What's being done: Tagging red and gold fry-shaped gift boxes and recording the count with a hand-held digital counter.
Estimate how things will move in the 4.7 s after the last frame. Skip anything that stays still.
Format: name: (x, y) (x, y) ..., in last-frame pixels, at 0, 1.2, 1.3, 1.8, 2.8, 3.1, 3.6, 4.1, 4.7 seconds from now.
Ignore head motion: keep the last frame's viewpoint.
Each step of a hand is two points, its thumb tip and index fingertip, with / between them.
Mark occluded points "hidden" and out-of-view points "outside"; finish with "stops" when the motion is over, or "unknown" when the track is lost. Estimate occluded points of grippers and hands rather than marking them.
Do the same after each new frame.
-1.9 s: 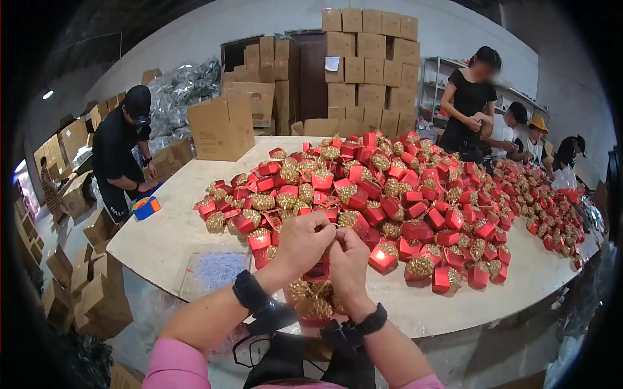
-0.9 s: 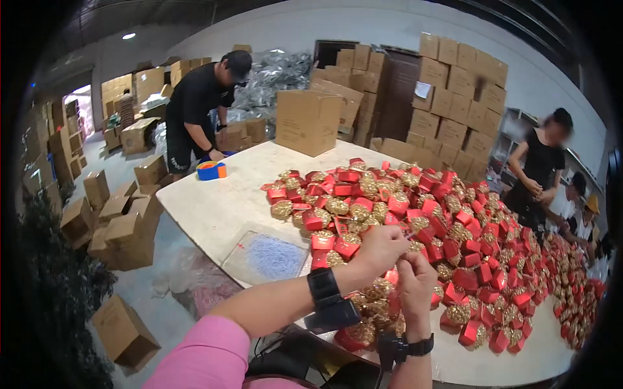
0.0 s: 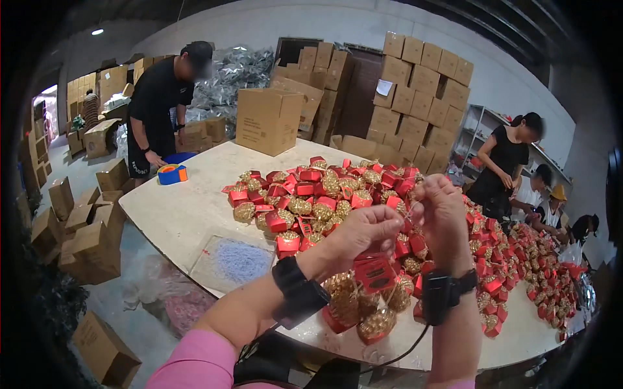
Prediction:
bunch of red and gold fry-shaped boxes: (362, 301) (176, 207) (180, 200) (201, 190) (210, 196) stops
red and gold fry-shaped box: (297, 263) (297, 263) (297, 263) (297, 263) (297, 263) (336, 302) (325, 313) (320, 324) (345, 346)
left hand: (399, 221)/(399, 229) (214, 93)/(214, 99) (197, 114)/(197, 120) (188, 203)/(189, 201) (220, 269)/(213, 247) (324, 329)/(333, 304) (330, 316)/(335, 299) (322, 343)/(324, 302) (345, 326)/(352, 308)
right hand: (434, 177)/(430, 186) (372, 245)/(371, 255) (378, 273)/(378, 280) (350, 306)/(349, 310) (359, 319)/(367, 295) (371, 333)/(368, 323) (357, 330)/(358, 314) (375, 319)/(366, 307) (371, 316)/(365, 315)

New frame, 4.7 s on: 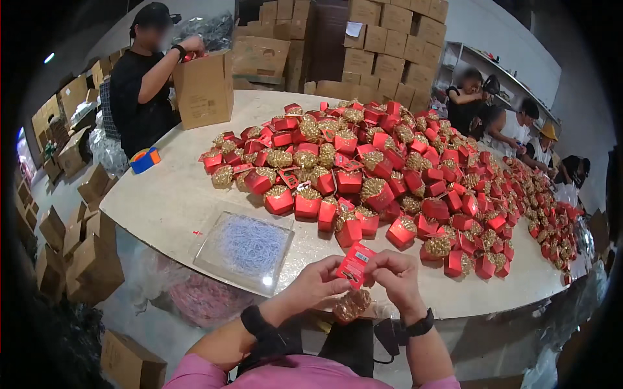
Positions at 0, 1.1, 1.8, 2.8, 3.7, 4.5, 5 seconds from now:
red and gold fry-shaped box: (351, 304) (322, 302) (338, 298) (338, 320) (339, 309) (330, 284) (328, 282)
left hand: (348, 285)/(352, 263) (337, 266)/(334, 272) (332, 262)/(329, 272) (338, 281)/(342, 295) (328, 256)/(336, 268) (325, 251)/(325, 255) (331, 260)/(330, 264)
right hand: (374, 270)/(367, 270) (354, 264)/(356, 250) (359, 265)/(357, 268) (344, 266)/(342, 273) (363, 279)/(354, 270) (348, 260)/(347, 258) (349, 251)/(347, 256)

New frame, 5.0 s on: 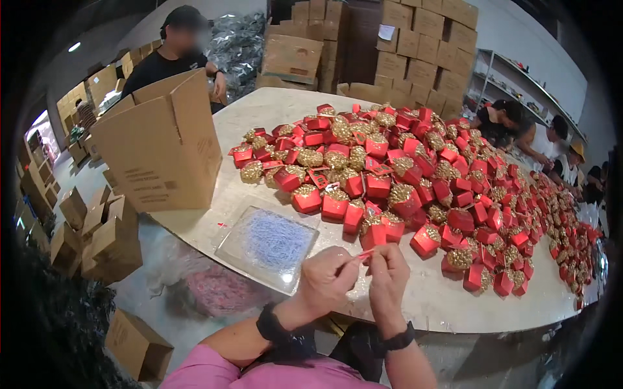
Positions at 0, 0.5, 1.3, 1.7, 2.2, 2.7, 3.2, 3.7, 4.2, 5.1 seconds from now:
red and gold fry-shaped box: (349, 285) (348, 283) (349, 288) (356, 290) (362, 285) (365, 300) (376, 300) (310, 320) (292, 323) (323, 312)
red and gold fry-shaped box: (373, 233) (373, 233) (373, 233) (373, 233) (373, 233) (373, 233) (373, 233) (373, 233) (373, 233) (399, 287)
left hand: (354, 262)/(353, 266) (342, 253)/(341, 258) (344, 251)/(344, 255) (350, 256)/(347, 265) (363, 259)/(366, 255) (372, 282)/(376, 273) (354, 241)/(377, 263) (223, 237)/(294, 264) (233, 248)/(287, 269) (305, 250)/(343, 273)
right hand: (373, 255)/(369, 260) (368, 249)/(365, 252) (362, 246)/(362, 252) (395, 238)/(391, 241) (393, 238)/(389, 239) (389, 250)/(386, 252) (446, 252)/(437, 242) (440, 267)/(433, 266) (413, 254)/(408, 254) (407, 270)/(411, 256)

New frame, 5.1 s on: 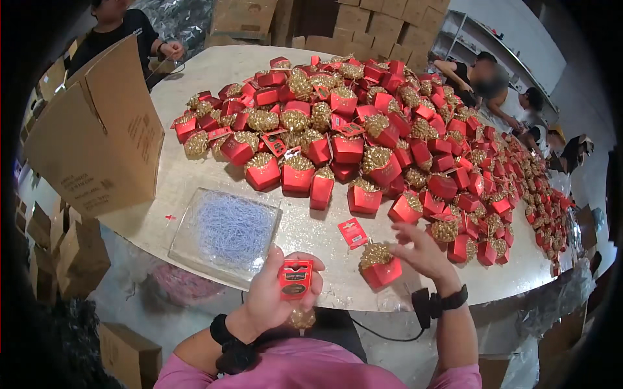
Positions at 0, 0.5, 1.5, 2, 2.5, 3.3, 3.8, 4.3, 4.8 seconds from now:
red and gold fry-shaped box: (302, 317) (299, 319) (341, 291) (331, 340) (300, 352) (307, 351) (312, 349) (336, 336) (356, 288)
red and gold fry-shaped box: (380, 266) (372, 261) (375, 304) (345, 334) hidden hidden hidden hidden hidden
red and gold fry-shaped box: (321, 189) (321, 189) (321, 189) (321, 189) (329, 218) (382, 262) (381, 265) (394, 282) (394, 295)
left hand: (268, 245)/(317, 267) (263, 243)/(313, 263) (320, 229)/(362, 233) (346, 293)/(356, 284) (333, 307)/(348, 304) (314, 296)/(333, 294) (326, 290)/(342, 287) (341, 263)/(347, 255) (368, 243)/(366, 230)
right hand: (387, 248)/(389, 230) (358, 231)/(354, 218) (402, 279)/(402, 264) (333, 238)/(329, 222) (328, 233)/(324, 204) (369, 230)/(371, 223) (372, 242)/(381, 228) (399, 226)/(403, 228) (394, 238)/(394, 239)

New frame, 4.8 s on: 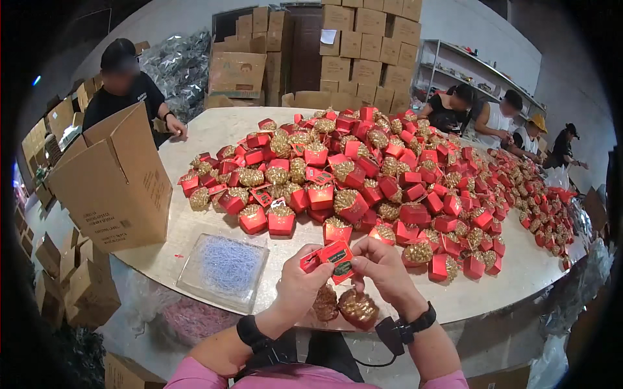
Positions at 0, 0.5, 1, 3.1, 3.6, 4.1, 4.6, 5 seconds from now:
red and gold fry-shaped box: (325, 303) (326, 299) (318, 304) (331, 305) (331, 311) (322, 342) (312, 332) (298, 320)
red and gold fry-shaped box: hidden hidden hidden hidden hidden (331, 312) (326, 312) (316, 296)
red and gold fry-shaped box: (358, 307) (353, 303) (342, 301) (354, 303) (356, 309) (329, 326) (317, 325) (306, 315)
left hand: (331, 264)/(331, 255) (328, 261)/(332, 252) (330, 262)/(332, 256) (340, 274)/(343, 266) (342, 274)/(346, 266) (300, 251)/(341, 265) (326, 270)/(337, 268) (300, 261)/(314, 260)
right hand: (352, 258)/(354, 260) (346, 258)/(343, 258) (344, 264)/(352, 249) (375, 260)/(375, 260) (366, 269)/(367, 259) (337, 275)/(340, 269) (345, 258)/(348, 242) (399, 251)/(398, 251)

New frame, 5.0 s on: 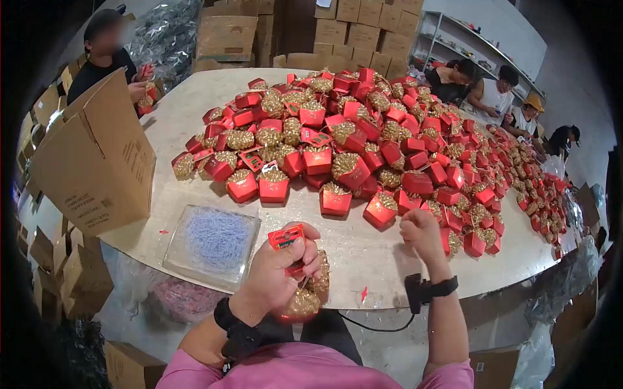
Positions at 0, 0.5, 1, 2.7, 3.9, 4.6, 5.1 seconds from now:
red and gold fry-shaped box: (298, 305) (299, 311) (299, 311) (296, 306) (290, 307) (291, 300) (285, 301)
red and gold fry-shaped box: (317, 277) (322, 281) (323, 282) (320, 277) (315, 285) (313, 262) (310, 263)
red and gold fry-shaped box: (308, 301) (308, 308) (309, 307) (304, 299) (326, 309) (327, 297) (322, 298)
red and gold fry-shaped box: (381, 209) (365, 234) (367, 247) (363, 262) (342, 304) (342, 287) (331, 287)
red and gold fry-shaped box: (426, 227) (426, 227) (426, 227) (426, 227) (426, 227) (385, 243) (380, 234)
left hand: (299, 237)/(314, 235) (293, 243)/(307, 240) (292, 245)/(304, 242) (262, 219)/(313, 235) (314, 257)/(324, 247) (294, 240)/(301, 231) (286, 240)/(295, 232)
right hand: (402, 223)/(401, 224) (363, 245)/(370, 220) (393, 229)/(394, 218) (401, 237)/(404, 232) (435, 210)/(438, 202) (390, 250)/(389, 224) (348, 259)/(356, 242)

